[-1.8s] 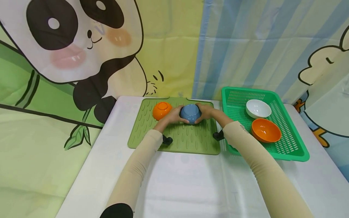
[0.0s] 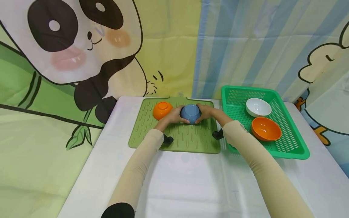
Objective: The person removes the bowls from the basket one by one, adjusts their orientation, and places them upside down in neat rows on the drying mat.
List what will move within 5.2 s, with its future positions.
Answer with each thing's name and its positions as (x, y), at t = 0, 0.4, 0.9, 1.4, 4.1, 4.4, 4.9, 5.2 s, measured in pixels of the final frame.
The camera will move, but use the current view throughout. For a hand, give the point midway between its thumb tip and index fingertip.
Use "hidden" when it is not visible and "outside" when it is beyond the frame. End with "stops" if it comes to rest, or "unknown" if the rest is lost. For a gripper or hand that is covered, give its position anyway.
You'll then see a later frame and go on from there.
right hand: (194, 113) (194, 112) (200, 99) (238, 84) (262, 114) (261, 112) (261, 111) (261, 108)

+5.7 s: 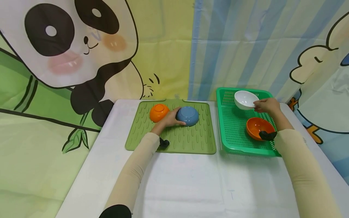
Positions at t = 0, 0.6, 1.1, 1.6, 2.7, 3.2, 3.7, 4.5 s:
white bowl: (246, 100) (234, 91) (218, 91) (207, 99) (201, 104) (200, 104) (198, 100) (197, 96)
left hand: (182, 115) (183, 107) (189, 101) (195, 105) (193, 104) (191, 104) (191, 101) (189, 97)
right hand: (254, 103) (243, 93) (229, 92) (219, 100) (211, 102) (212, 97) (211, 96) (206, 102)

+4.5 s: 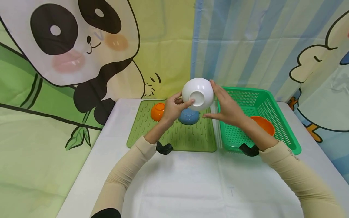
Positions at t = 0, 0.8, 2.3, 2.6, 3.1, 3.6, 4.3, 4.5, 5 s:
white bowl: (197, 94) (198, 101) (196, 105) (194, 105) (189, 107) (182, 111) (163, 127) (159, 131) (157, 133)
left hand: (190, 95) (190, 101) (188, 99) (186, 99) (180, 104) (174, 110) (155, 126) (153, 130) (150, 133)
right hand: (206, 100) (204, 104) (199, 108) (197, 108) (192, 109) (185, 113) (164, 129) (161, 133) (158, 135)

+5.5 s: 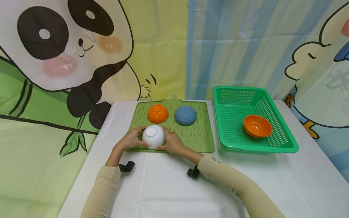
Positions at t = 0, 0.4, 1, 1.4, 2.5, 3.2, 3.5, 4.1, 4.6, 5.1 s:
right hand: (157, 138) (157, 138) (158, 138) (163, 127) (251, 97) (257, 112) (255, 115) (254, 119) stops

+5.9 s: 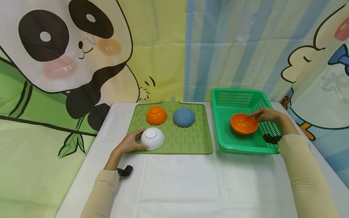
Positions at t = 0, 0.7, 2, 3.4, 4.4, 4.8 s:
orange bowl: (244, 124) (243, 116) (214, 112) (202, 119) (194, 117) (193, 114)
left hand: (145, 139) (145, 134) (186, 121) (191, 121) (185, 118) (183, 117)
right hand: (251, 119) (251, 111) (222, 104) (210, 112) (208, 101) (207, 102)

